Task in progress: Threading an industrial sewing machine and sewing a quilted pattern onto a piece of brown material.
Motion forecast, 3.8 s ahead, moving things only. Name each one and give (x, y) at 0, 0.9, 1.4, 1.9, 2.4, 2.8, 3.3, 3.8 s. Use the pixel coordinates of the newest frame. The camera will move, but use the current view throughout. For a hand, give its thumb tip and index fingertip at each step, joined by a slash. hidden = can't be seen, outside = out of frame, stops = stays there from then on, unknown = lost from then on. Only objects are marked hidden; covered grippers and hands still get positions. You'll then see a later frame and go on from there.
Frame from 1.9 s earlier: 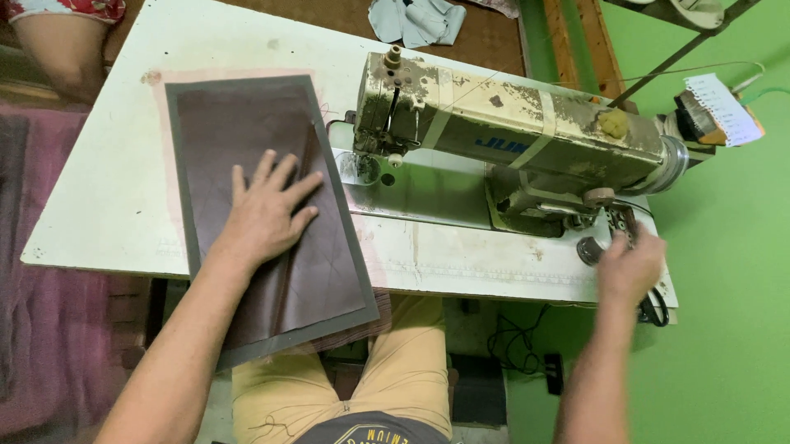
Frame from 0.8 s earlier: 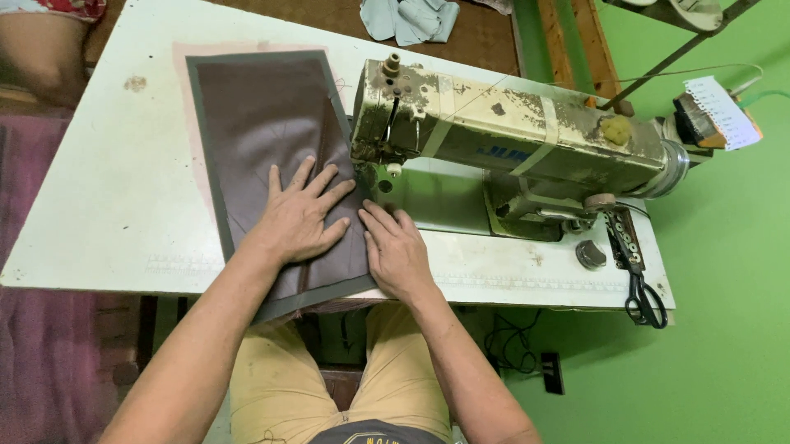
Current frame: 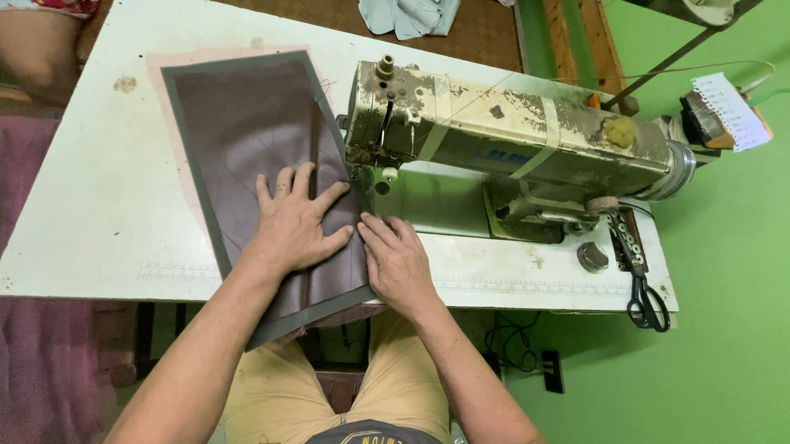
brown material panel with grey border: (267, 191) (278, 168) (272, 172) (279, 174) (281, 171) stops
left hand: (352, 230)/(342, 188) (354, 214)/(347, 172) (337, 225)/(343, 193) (350, 253)/(355, 230) (353, 254)/(363, 232) (351, 255)/(363, 235) stops
right hand: (368, 245)/(360, 228) (369, 226)/(359, 205) (379, 238)/(372, 217) (432, 257)/(429, 237) (686, 180)/(692, 171) (680, 132)/(678, 161) (676, 189)/(650, 196) (691, 166)/(674, 176)

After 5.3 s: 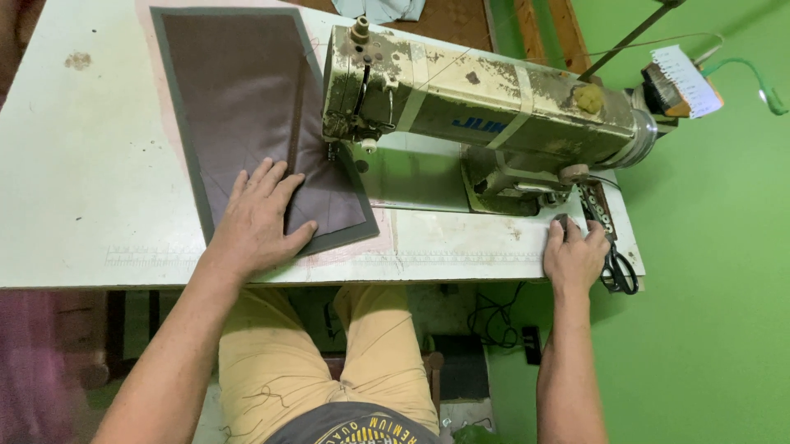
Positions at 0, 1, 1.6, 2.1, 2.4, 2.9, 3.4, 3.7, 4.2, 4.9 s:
brown material panel with grey border: (252, 133) (247, 136) (250, 132) (250, 135) (245, 136) (248, 137) (252, 123) (252, 106) (254, 87) (256, 67)
left hand: (318, 229)/(302, 179) (311, 234)/(299, 182) (308, 232)/(298, 181) (309, 232)/(311, 192) (309, 232)/(313, 193) (310, 233)/(315, 195) (310, 221)/(313, 185) (310, 204)/(312, 168) (311, 185)/(314, 152) (313, 159)/(317, 124)
right hand: (554, 224)/(568, 222) (345, 188)/(329, 163) (344, 239)/(326, 220) (355, 234)/(337, 208) (344, 212)/(329, 188) (361, 247)/(347, 221) (356, 238)/(349, 212) (355, 225)/(352, 198) (353, 204)/(350, 182) (358, 178)/(356, 164)

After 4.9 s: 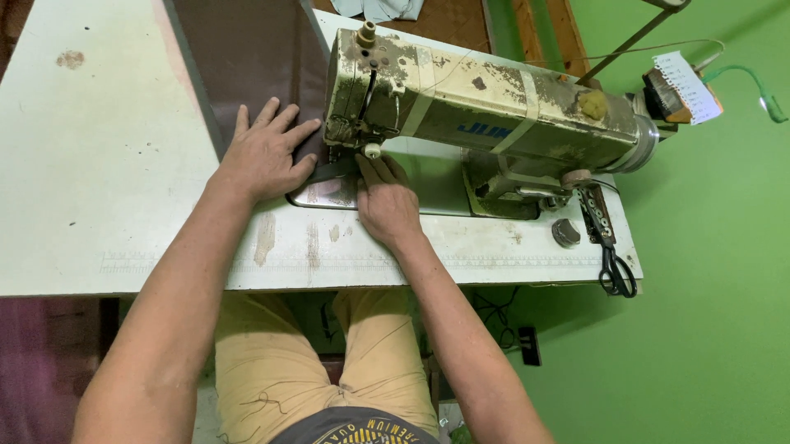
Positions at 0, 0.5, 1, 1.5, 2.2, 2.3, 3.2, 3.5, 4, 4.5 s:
brown material panel with grey border: (258, 68) (249, 60) (253, 61) (249, 60) (224, 66) (210, 73) (244, 298) (279, 292) (283, 287) (290, 286)
left hand: (315, 162)/(318, 125) (313, 158)/(317, 122) (319, 150)/(324, 122) (317, 150)/(321, 121) (303, 145)/(299, 115) (303, 149)/(298, 119) (314, 195)/(315, 161) (324, 199)/(316, 164) stops
right hand: (361, 182)/(359, 167) (383, 184)/(382, 181) (650, 115)/(639, 125) (654, 131)/(642, 134) (643, 155)/(631, 163) (652, 163)/(654, 155) (348, 194)/(346, 176) (345, 187)/(341, 173) (341, 180)/(334, 166) (350, 188)/(338, 162)

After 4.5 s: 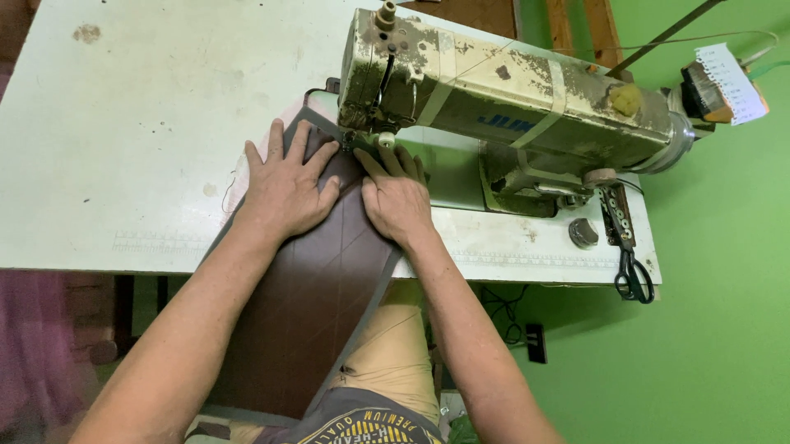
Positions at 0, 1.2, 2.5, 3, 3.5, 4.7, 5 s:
brown material panel with grey border: (300, 274) (297, 262) (287, 265) (288, 263) (288, 262) (287, 238) (286, 219)
left hand: (336, 182)/(334, 148) (344, 254)/(346, 217) (331, 263)/(313, 193) (325, 259)/(313, 195) (326, 255)/(317, 196) (326, 228)/(322, 169) (328, 208)/(323, 150)
right hand: (364, 178)/(353, 150) (553, 233)/(579, 224) (361, 180)/(343, 160) (352, 283)/(333, 264) (362, 310)/(339, 291) (373, 217)/(372, 189) (366, 193)/(365, 169)

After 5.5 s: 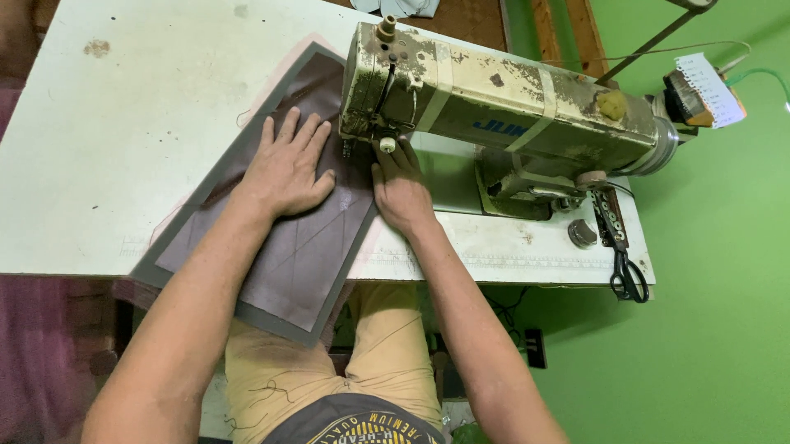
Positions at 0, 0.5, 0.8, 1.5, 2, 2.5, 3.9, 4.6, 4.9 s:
brown material panel with grey border: (290, 191) (293, 170) (292, 166) (291, 168) (293, 168) (292, 166) (297, 136) (299, 110) (302, 99)
left hand: (332, 180)/(325, 127) (328, 161)/(333, 118) (338, 242)/(313, 180) (335, 250)/(308, 188) (337, 250)/(309, 188) (335, 248)/(308, 185) (332, 217)/(315, 162) (332, 185)/(316, 132) (330, 173)/(316, 120)
right hand: (373, 164)/(370, 143) (373, 149)/(381, 151) (375, 151)/(380, 144) (569, 227)/(591, 223) (438, 227)/(427, 203) (362, 233)/(340, 220) (376, 192)/(378, 199) (372, 158)/(371, 152) (374, 142)/(379, 146)

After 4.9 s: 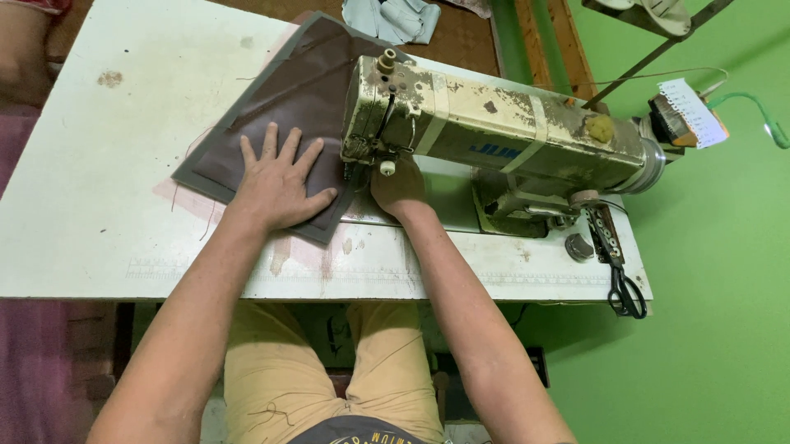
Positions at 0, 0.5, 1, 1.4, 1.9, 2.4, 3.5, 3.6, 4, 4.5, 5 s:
brown material panel with grey border: (306, 126) (302, 110) (270, 117) (266, 128) (266, 118) (272, 121) (270, 102) (269, 101) (266, 96) (257, 91) (249, 84)
left hand: (333, 196)/(319, 146) (307, 170)/(317, 147) (309, 184)/(306, 169) (332, 196)/(334, 171) (329, 190)/(335, 167) (332, 197)/(336, 166) (331, 179)/(336, 149) (331, 179)/(337, 149) (331, 176)/(336, 145) (331, 168)/(333, 136) (306, 150)/(305, 124)
right hand: (375, 165)/(379, 169) (384, 163)/(386, 169) (370, 215)/(347, 198) (370, 219)/(347, 199) (371, 217)/(345, 190) (371, 221)/(352, 200) (374, 203)/(353, 183) (371, 197)/(356, 185) (369, 197)/(356, 179) (372, 183)/(359, 171) (372, 174)/(363, 166)

